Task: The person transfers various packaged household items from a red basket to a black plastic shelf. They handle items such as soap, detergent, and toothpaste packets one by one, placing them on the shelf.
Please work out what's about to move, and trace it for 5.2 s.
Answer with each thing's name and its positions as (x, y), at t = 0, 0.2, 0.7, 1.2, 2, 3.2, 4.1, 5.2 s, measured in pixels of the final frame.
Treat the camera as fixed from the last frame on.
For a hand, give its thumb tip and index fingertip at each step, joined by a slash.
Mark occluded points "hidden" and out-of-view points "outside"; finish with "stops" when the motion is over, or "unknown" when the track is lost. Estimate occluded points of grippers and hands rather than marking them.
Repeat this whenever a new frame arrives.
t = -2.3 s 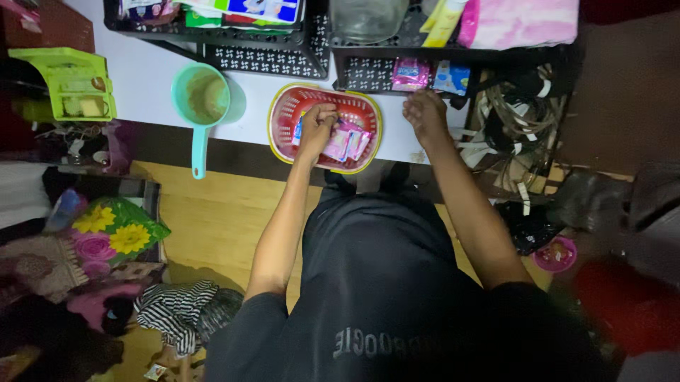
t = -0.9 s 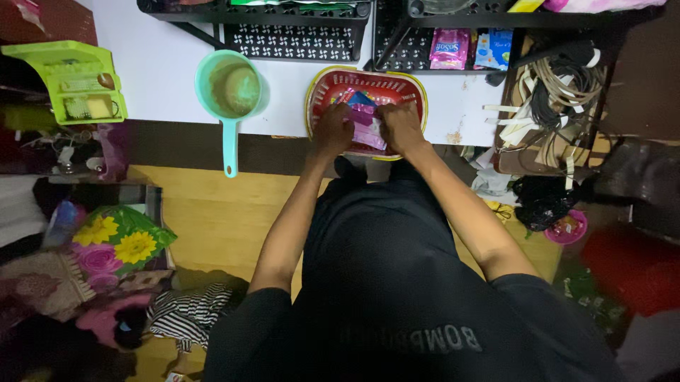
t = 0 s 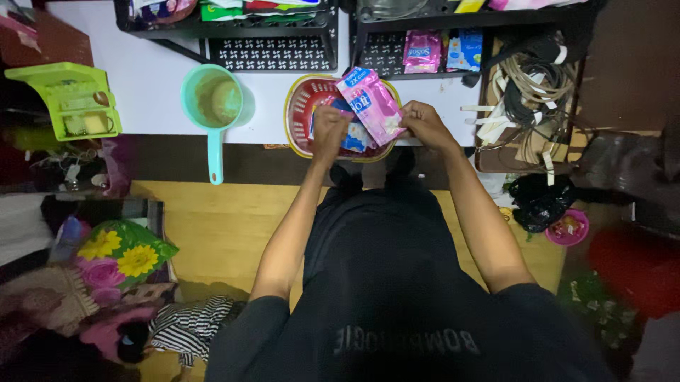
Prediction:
pink fabric softener sachet: (373, 106) (387, 98) (440, 70) (465, 50) (465, 54) (472, 44) stops
blue fabric softener sachet: (353, 133) (353, 133) (353, 133) (353, 133) (353, 133) (353, 133) (351, 132) (352, 99)
left hand: (349, 117)/(338, 112) (384, 126)/(378, 116) (433, 91)/(433, 81) (443, 80)/(445, 67) (443, 80)/(445, 70) (386, 93)/(386, 84) (334, 123)/(333, 113) (324, 106)/(317, 100)
right hand: (402, 122)/(400, 119) (415, 120)/(413, 115) (463, 104)/(461, 101) (483, 68)/(482, 65) (487, 54)/(488, 53) (460, 59)/(458, 51) (370, 123)/(362, 114) (374, 115)/(377, 107)

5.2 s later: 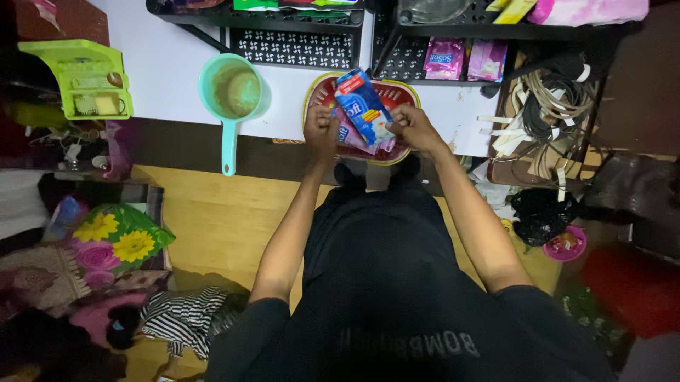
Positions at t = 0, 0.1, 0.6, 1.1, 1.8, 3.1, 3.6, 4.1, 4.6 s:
blue fabric softener sachet: (363, 108) (371, 102) (419, 93) (483, 73) (492, 60) (507, 53) stops
pink fabric softener sachet: (354, 137) (354, 137) (354, 137) (354, 137) (354, 137) (354, 137) (374, 128) stops
left hand: (337, 116)/(330, 110) (349, 118)/(339, 110) (412, 121)/(411, 115) (473, 95)/(474, 83) (466, 91)/(468, 81) (414, 99)/(414, 91) (369, 120)/(369, 108) (362, 122)/(362, 110) (365, 122)/(363, 112)
right hand: (386, 128)/(389, 120) (394, 126)/(395, 120) (442, 127)/(441, 120) (496, 106)/(498, 100) (513, 71)/(513, 68) (466, 79)/(464, 72) (401, 119)/(396, 108) (395, 130)/(393, 121) (395, 126)/(393, 117)

